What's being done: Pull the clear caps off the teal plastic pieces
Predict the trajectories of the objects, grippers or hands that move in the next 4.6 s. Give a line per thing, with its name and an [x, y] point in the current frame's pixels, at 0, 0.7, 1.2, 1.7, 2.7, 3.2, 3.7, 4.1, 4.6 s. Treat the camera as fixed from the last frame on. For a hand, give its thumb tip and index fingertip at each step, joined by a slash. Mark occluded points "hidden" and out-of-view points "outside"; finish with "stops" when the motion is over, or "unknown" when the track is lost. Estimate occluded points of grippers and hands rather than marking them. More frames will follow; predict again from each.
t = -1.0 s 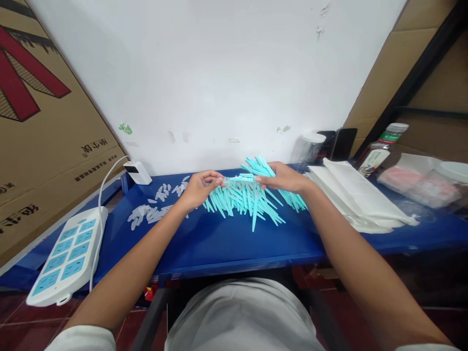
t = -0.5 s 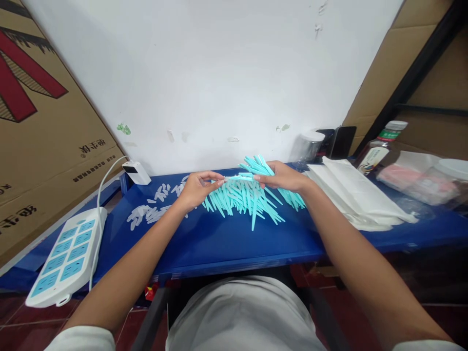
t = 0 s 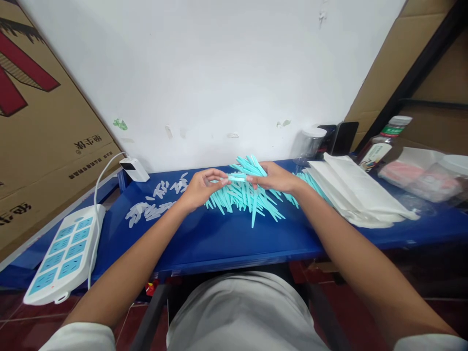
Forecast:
left hand: [229, 182]/[227, 180] [208, 187]/[210, 176] [215, 172]/[217, 177] [216, 171]/[216, 178] [221, 174]/[220, 181] [227, 178]/[224, 182] stops

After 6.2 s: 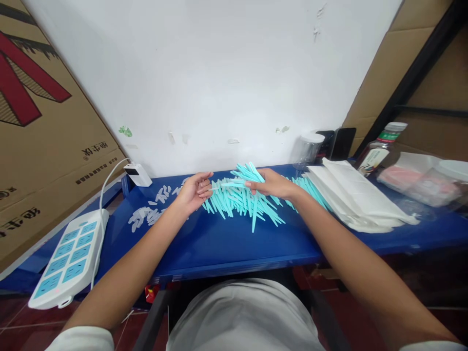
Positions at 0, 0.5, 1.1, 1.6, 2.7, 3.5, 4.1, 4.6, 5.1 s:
left hand: [211, 174]/[212, 174] [220, 186]/[220, 173] [216, 181]/[219, 175] [218, 175]/[223, 175] [226, 179]/[224, 184] [227, 182]/[227, 176] [210, 176]/[214, 167] [219, 179]/[218, 177] [220, 176]/[219, 185]
right hand: [244, 185]/[251, 187] [242, 195]/[246, 193] [244, 194]/[248, 194] [244, 195]/[248, 194] [245, 198]/[250, 196] [241, 193]/[244, 191] [242, 188]/[247, 189] [243, 186]/[247, 188] [244, 178]/[250, 189]

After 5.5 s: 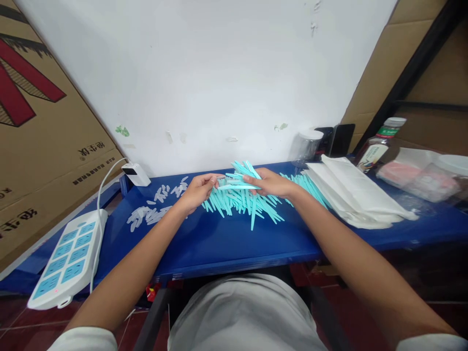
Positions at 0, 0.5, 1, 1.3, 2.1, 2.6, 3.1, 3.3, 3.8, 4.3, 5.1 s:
left hand: [221, 177]/[224, 182] [222, 181]/[222, 176] [220, 174]/[220, 176] [216, 173]/[219, 173] [223, 179]/[223, 180] [223, 179]/[224, 183] [229, 190]/[226, 192] [229, 189]/[227, 191] [215, 188]/[220, 177] [213, 179]/[214, 174] [214, 180]/[214, 173]
right hand: [242, 178]/[247, 188] [242, 178]/[249, 188] [241, 180]/[247, 188] [241, 180]/[247, 188] [242, 182]/[246, 188] [242, 183]/[244, 189] [240, 193]/[249, 198] [239, 192]/[249, 197] [241, 180]/[249, 187] stops

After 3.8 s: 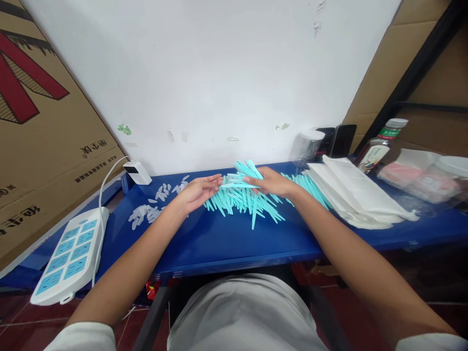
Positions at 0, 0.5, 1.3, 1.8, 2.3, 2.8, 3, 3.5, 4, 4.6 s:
bunch of teal plastic pieces: [246, 175] [247, 175] [247, 176] [245, 178] [242, 188] [241, 190] [241, 191] [239, 192] [241, 187] [241, 184]
left hand: [216, 187]/[221, 176] [213, 178]/[215, 173] [215, 179]/[214, 172] [214, 172]/[214, 176] [217, 172]/[214, 174] [223, 178]/[221, 178] [226, 180]/[224, 179] [228, 182]/[230, 182] [223, 174]/[226, 178] [212, 179]/[221, 170]
right hand: [242, 180]/[250, 186] [243, 179]/[250, 186] [243, 180]/[249, 186] [242, 182]/[247, 187] [241, 195]/[253, 200] [242, 200]/[253, 203] [241, 201]/[255, 205] [239, 202]/[251, 205] [240, 194]/[251, 199] [239, 191]/[248, 195]

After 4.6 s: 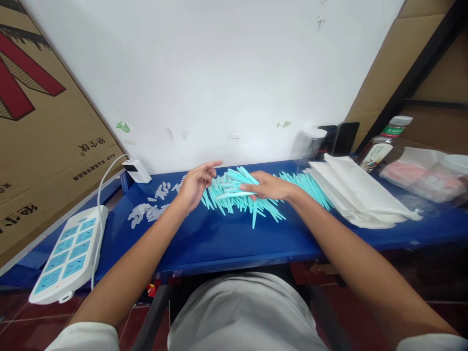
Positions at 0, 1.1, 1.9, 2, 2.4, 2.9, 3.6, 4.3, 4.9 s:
bunch of teal plastic pieces: [241, 182] [239, 190] [238, 193] [238, 192] [238, 193] [237, 197] [236, 197] [238, 190] [238, 186]
left hand: [211, 177]/[220, 168] [220, 171]/[219, 166] [226, 178]/[224, 175] [226, 179]/[226, 174] [226, 178]/[226, 176] [229, 182]/[231, 178] [233, 185]/[233, 181] [232, 181]/[237, 177] [235, 189]/[239, 169]
right hand: [239, 190]/[248, 193] [239, 199]/[251, 203] [238, 203]/[251, 207] [239, 203]/[252, 206] [239, 203]/[252, 207] [239, 207]/[253, 211] [237, 207]/[249, 209] [237, 199]/[249, 203] [236, 192]/[239, 196]

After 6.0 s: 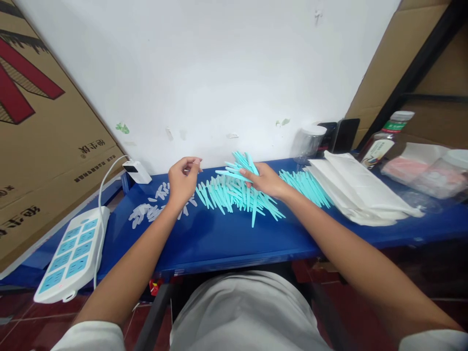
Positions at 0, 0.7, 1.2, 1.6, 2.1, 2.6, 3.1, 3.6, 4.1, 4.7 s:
bunch of teal plastic pieces: [242, 170] [243, 169] [237, 181] [238, 182] [237, 182] [237, 183] [238, 184] [235, 192] [238, 185] [238, 186]
left hand: [201, 161]/[203, 160] [200, 204]/[194, 202] [215, 173]/[213, 170] [222, 178]/[219, 177] [223, 177]/[224, 177] [227, 184]/[225, 182] [228, 182]/[224, 183] [229, 188]/[226, 188] [204, 188]/[200, 187] [210, 184]/[206, 185]
right hand: [239, 171]/[246, 180] [241, 168]/[247, 178] [236, 181]/[241, 192] [236, 179]/[244, 197] [236, 180]/[243, 192] [236, 182]/[244, 192] [235, 180]/[248, 190] [234, 184]/[245, 196] [237, 179]/[249, 190] [236, 180]/[249, 191]

